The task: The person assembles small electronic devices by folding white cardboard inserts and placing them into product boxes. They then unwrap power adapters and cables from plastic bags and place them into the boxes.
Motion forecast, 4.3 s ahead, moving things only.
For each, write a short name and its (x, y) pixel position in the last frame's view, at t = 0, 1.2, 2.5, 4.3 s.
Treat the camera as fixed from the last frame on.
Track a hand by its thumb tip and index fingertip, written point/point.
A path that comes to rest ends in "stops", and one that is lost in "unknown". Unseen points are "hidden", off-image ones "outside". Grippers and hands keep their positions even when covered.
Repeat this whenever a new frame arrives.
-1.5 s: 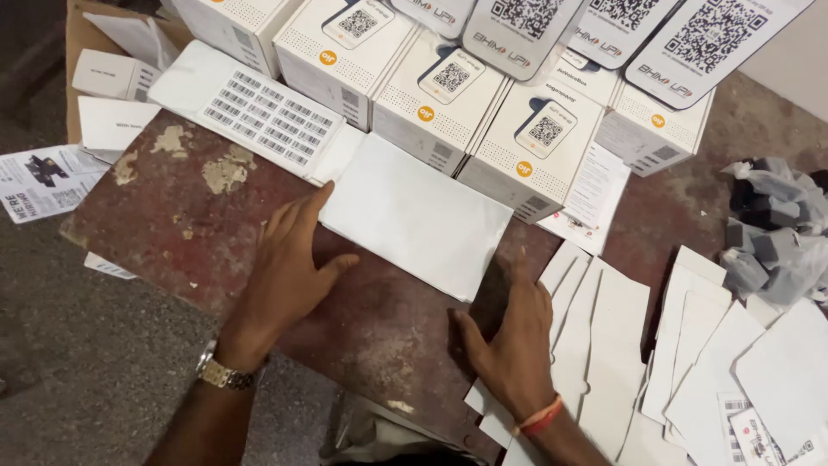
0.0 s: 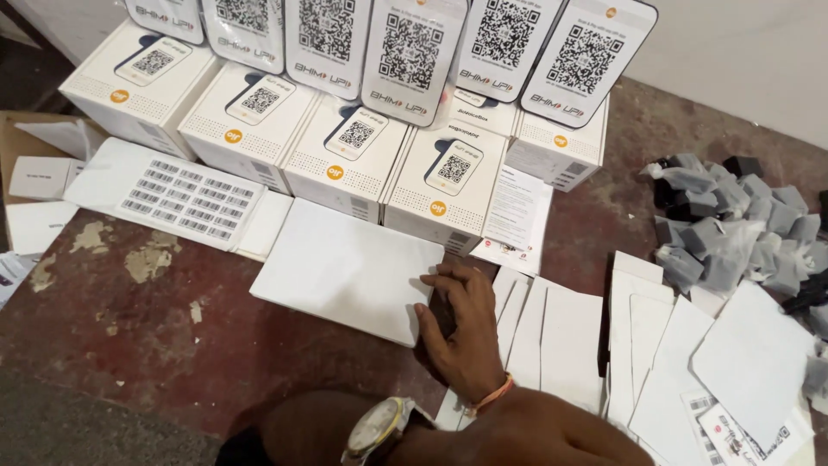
white backing sheet: (673, 371) (673, 371) (660, 388) (530, 375)
left hand: outside outside (674, 369)/(682, 300) (496, 395)/(493, 352)
right hand: (419, 311)/(427, 283) (444, 321)/(448, 297) outside/(682, 461) (595, 361)/(612, 338)

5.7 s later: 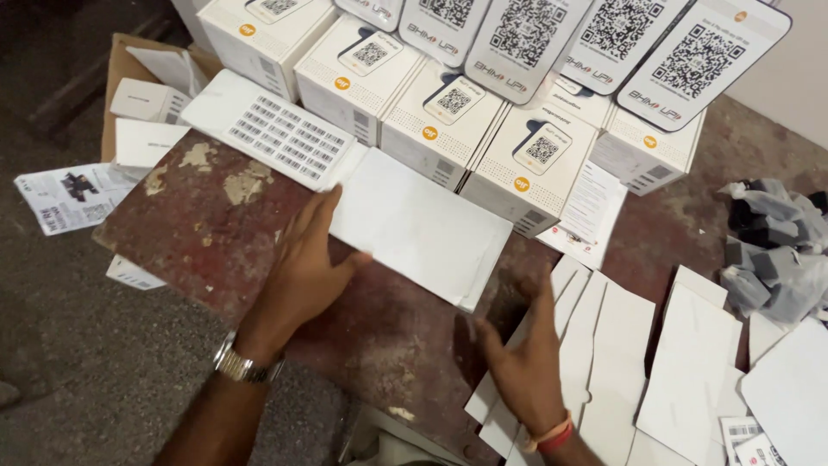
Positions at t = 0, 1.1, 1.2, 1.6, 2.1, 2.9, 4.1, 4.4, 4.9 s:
white rectangular sheet: (692, 369) (692, 369) (692, 369) (716, 383) (634, 352) (615, 378) (416, 261) hidden hidden
white sheet with rounded corners: (793, 392) (793, 392) (793, 392) (793, 392) outside (669, 396) (433, 250) (416, 229) (417, 239)
left hand: (366, 256)/(333, 184) (590, 389)/(607, 342) (635, 409)/(653, 359) (701, 407)/(718, 336) (622, 359)/(619, 294) (615, 378)/(595, 321) (372, 248)/(341, 194) (363, 269)/(339, 199) (365, 267)/(336, 204)
right hand: (476, 320)/(547, 256) (634, 414)/(717, 383) (665, 439)/(765, 424) (670, 455)/(751, 447) (741, 443)/outside outside/(635, 446) (480, 314)/(530, 261) (463, 319)/(545, 259) (447, 313)/(516, 253)

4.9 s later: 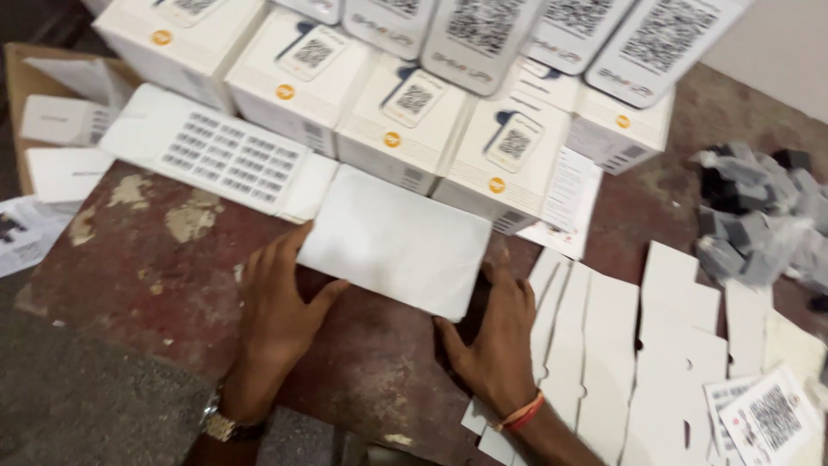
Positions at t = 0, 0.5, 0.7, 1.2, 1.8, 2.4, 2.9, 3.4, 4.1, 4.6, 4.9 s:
QR card with barcode labels: (774, 419) (774, 419) (774, 419) (774, 419) (774, 419) (824, 438) (818, 408) (807, 434) (648, 262) (578, 188) (578, 192)
left hand: (345, 283)/(302, 220) (554, 407)/(566, 350) (614, 440)/(642, 382) (630, 414)/(646, 379) outside (804, 452)/(814, 401) (808, 423)/(809, 397) (827, 438)/outside (646, 356)/(674, 317) (569, 278)/(567, 273) (572, 268)/(576, 257)
right hand: (439, 321)/(504, 251) (610, 398)/(692, 352) (678, 441)/(762, 414) (648, 461)/(710, 422) outside outside outside outside (674, 303)/(686, 269) (617, 231)/(669, 192) (600, 245)/(650, 197)

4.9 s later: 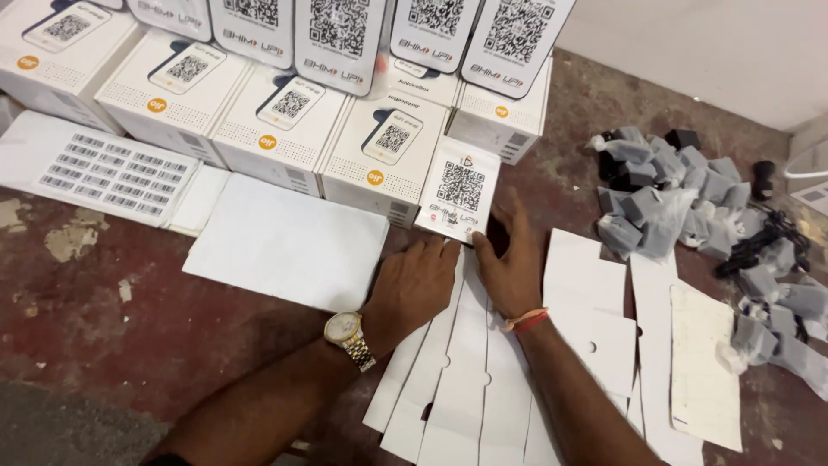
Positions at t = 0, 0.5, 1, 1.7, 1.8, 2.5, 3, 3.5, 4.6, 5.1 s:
bunch of T-shaped cardboard inserts: (485, 369) (485, 369) (485, 369) (492, 389) (497, 391) (437, 346) (281, 350) (220, 285) (277, 261) (281, 262)
left hand: (447, 260)/(450, 249) (466, 263)/(471, 246) (480, 298)/(480, 267) (477, 375)/(462, 313) (478, 372)/(462, 314) (390, 376)/(378, 304) (155, 379)/(149, 341) (96, 292)/(78, 261) (175, 289)/(109, 227) (147, 269)/(125, 227)
right hand: (474, 235)/(512, 185) (508, 227)/(522, 186) (486, 388)/(536, 319) (491, 435)/(541, 379) (491, 437)/(536, 383) (528, 434)/(553, 383) (360, 411)/(379, 363) (328, 322)/(351, 265) (357, 329)/(406, 228) (365, 324)/(412, 230)

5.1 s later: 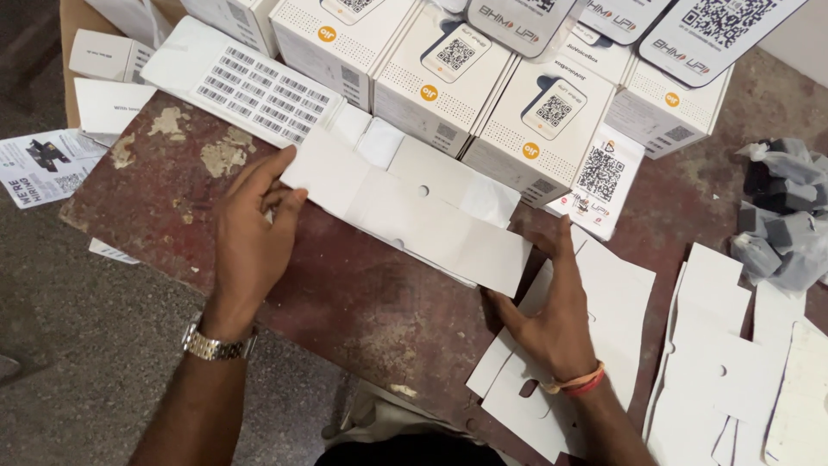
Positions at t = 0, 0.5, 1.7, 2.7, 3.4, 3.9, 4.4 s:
bunch of slotted cardboard inserts: (582, 337) (582, 337) (554, 342) (556, 360) (555, 348) (514, 328) (280, 174)
left hand: (304, 194)/(292, 149) (317, 193)/(302, 152) (551, 361)/(550, 290) (584, 404)/(558, 315) (560, 375)/(543, 323) (454, 349)/(453, 311) (157, 192)/(141, 156)
right hand: (489, 292)/(570, 210) (487, 303)/(564, 223) (599, 415)/(702, 389) (639, 410)/(635, 376) (644, 456)/(653, 404) (609, 419)/(643, 360) (362, 241)/(364, 213)

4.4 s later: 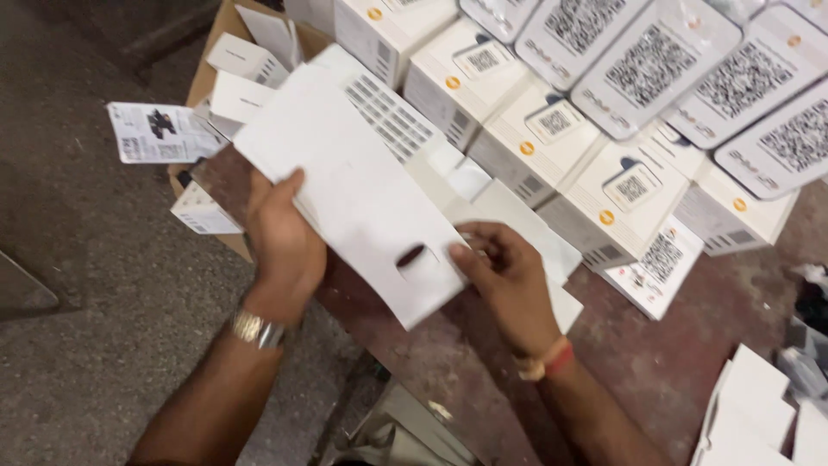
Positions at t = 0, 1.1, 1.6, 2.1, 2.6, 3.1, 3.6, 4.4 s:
bunch of slotted cardboard inserts: (352, 192) (344, 101) (349, 103) (346, 110) stops
T-shaped cardboard insert: (740, 414) (740, 414) (740, 414) (740, 414) (740, 414) (758, 463) (752, 436) outside
slotted cardboard insert: (770, 420) (770, 420) (770, 420) (770, 420) (770, 420) (735, 442) (718, 435) (651, 428)
left hand: (300, 172)/(291, 143) (319, 88)/(254, 59) (322, 96)/(259, 59) (392, 109)/(387, 78) (704, 460)/(707, 411) (747, 456)/(726, 401) (717, 431)/(723, 394) (631, 356)/(640, 355)
right hand: (456, 254)/(458, 232) (365, 169)/(383, 103) (370, 165)/(387, 102) (455, 231)/(478, 178) outside outside outside outside

